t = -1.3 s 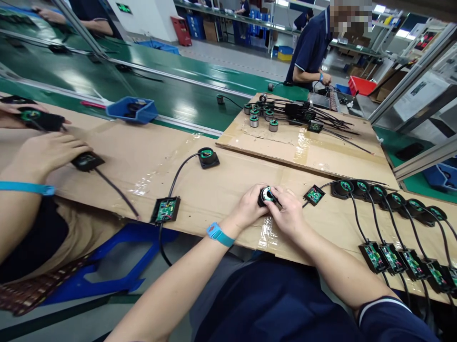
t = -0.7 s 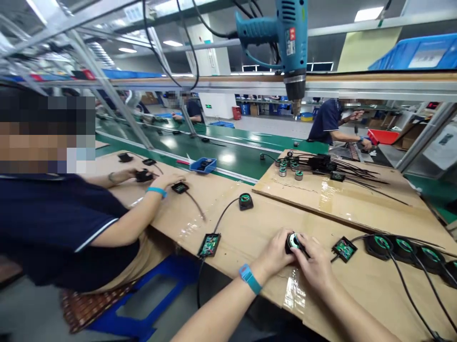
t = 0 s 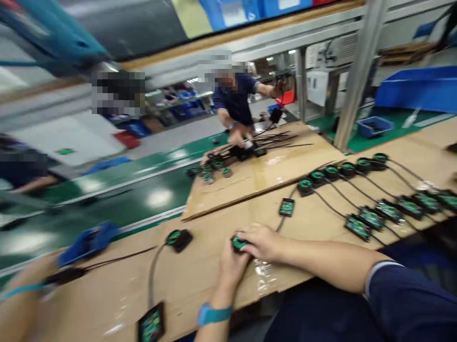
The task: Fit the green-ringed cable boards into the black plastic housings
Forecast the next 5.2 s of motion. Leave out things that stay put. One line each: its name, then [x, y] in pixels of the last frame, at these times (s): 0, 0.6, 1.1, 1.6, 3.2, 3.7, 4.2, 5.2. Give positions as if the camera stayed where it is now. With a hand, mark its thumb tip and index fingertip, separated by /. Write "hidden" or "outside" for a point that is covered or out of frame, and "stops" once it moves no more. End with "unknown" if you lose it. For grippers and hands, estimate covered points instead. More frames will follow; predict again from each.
black plastic housing: [238, 244] [242, 239] [246, 241] [241, 240] [243, 239] [254, 229] [255, 235] [245, 244]
green-ringed cable board: [239, 243] [242, 236] [246, 239] [240, 238] [248, 231] [257, 223] [256, 230] [247, 240]
left hand: [249, 248]/[240, 236] [252, 242]/[240, 231] [253, 244]/[242, 229] [250, 242]/[239, 229] [248, 253]/[243, 232] [260, 240]/[253, 219] [259, 242]/[249, 228] [255, 245]/[244, 232]
right hand: [241, 251]/[234, 243] [245, 242]/[239, 225] [246, 242]/[240, 234] [253, 237]/[251, 232] [252, 224]/[255, 224] [256, 229]/[254, 216] unknown

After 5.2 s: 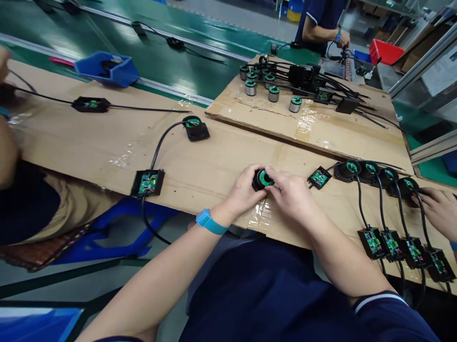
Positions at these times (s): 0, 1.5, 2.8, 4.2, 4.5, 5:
right hand: [270, 184]/[263, 168] [263, 177]/[259, 170] [264, 178]/[259, 166] [260, 180]/[255, 164] [259, 182]/[254, 167] [258, 188]/[256, 171]

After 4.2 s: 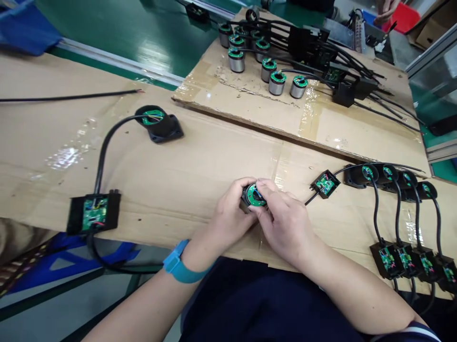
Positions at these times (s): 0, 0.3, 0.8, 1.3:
left hand: [258, 204]/[256, 181] [261, 205]/[258, 183] [267, 210]/[260, 183] [267, 208]/[261, 182]
right hand: [259, 203]/[251, 182] [258, 204]/[249, 185] [257, 212]/[252, 189] [279, 203]/[271, 200]

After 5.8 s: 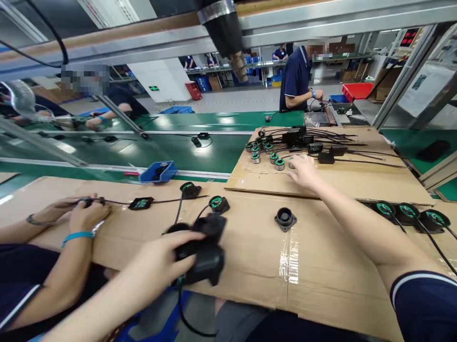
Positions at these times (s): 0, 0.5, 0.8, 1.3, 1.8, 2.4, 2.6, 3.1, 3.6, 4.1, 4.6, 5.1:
black plastic housing: hidden [263, 225] [263, 222] [279, 237] [280, 240] [281, 241] [280, 240] [281, 241] [281, 240] [283, 234] [282, 244] [197, 254]
green-ringed cable board: [293, 163] [282, 150] [288, 173] [305, 234] [286, 236] [282, 240] [281, 239] [281, 240] [281, 239] [283, 233] [281, 242] [195, 251]
right hand: [286, 173]/[286, 165] [280, 153]/[283, 147] unknown

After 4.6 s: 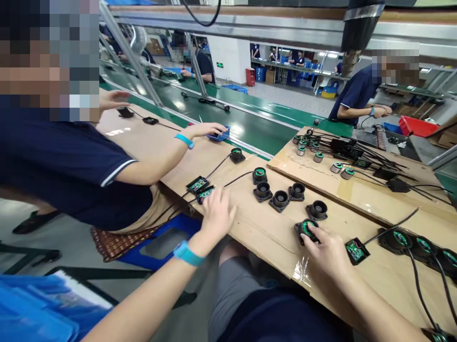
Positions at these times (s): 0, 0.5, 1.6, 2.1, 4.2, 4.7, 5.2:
black plastic housing: [307, 232] [238, 204] [229, 173] stops
green-ringed cable board: [309, 229] [240, 201] [228, 169] stops
black plastic housing: [318, 210] [318, 210] [318, 210] [309, 226] hidden hidden [257, 157]
green-ringed cable board: [347, 173] [347, 173] [346, 172] [322, 222] hidden hidden [253, 155]
left hand: [235, 203]/[231, 186] [242, 228]/[224, 203] [294, 212]/[295, 195] [315, 231]/[317, 216] [247, 217]/[235, 205] [233, 191]/[230, 191] [221, 179]/[217, 175]
right hand: [307, 234]/[309, 225] [233, 217]/[238, 215] [341, 177]/[347, 173] [321, 229]/[325, 214] [240, 183]/[249, 174] unknown

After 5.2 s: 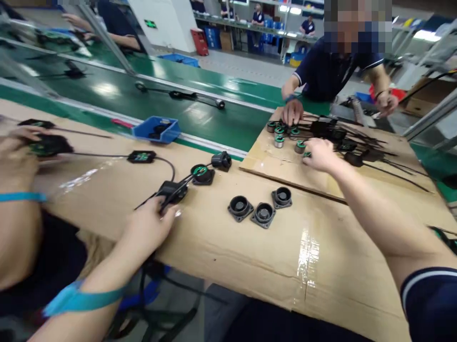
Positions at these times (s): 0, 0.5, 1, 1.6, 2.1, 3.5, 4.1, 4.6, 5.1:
black plastic housing: [240, 207] [243, 206] [314, 240] [309, 239] [308, 239] [306, 236] [346, 244] hidden hidden
green-ringed cable board: [308, 155] [334, 133] [372, 244] [313, 237] [313, 236] [307, 234] [350, 241] hidden hidden
black plastic housing: [282, 197] [282, 197] [282, 197] [282, 197] [282, 197] [282, 197] [282, 197] [292, 204] [304, 215]
left hand: [178, 206]/[172, 199] [249, 211]/[239, 194] [327, 250]/[318, 228] [308, 247]/[316, 230] [310, 247]/[315, 229] [312, 251]/[297, 212] [307, 245]/[292, 218] [316, 219]/[314, 207] [319, 223]/[317, 210]
right hand: [306, 158]/[303, 147] [330, 138]/[333, 124] [371, 255]/[373, 225] [311, 246]/[311, 228] [310, 244]/[312, 233] [303, 245]/[299, 229] [346, 248]/[346, 234] unknown

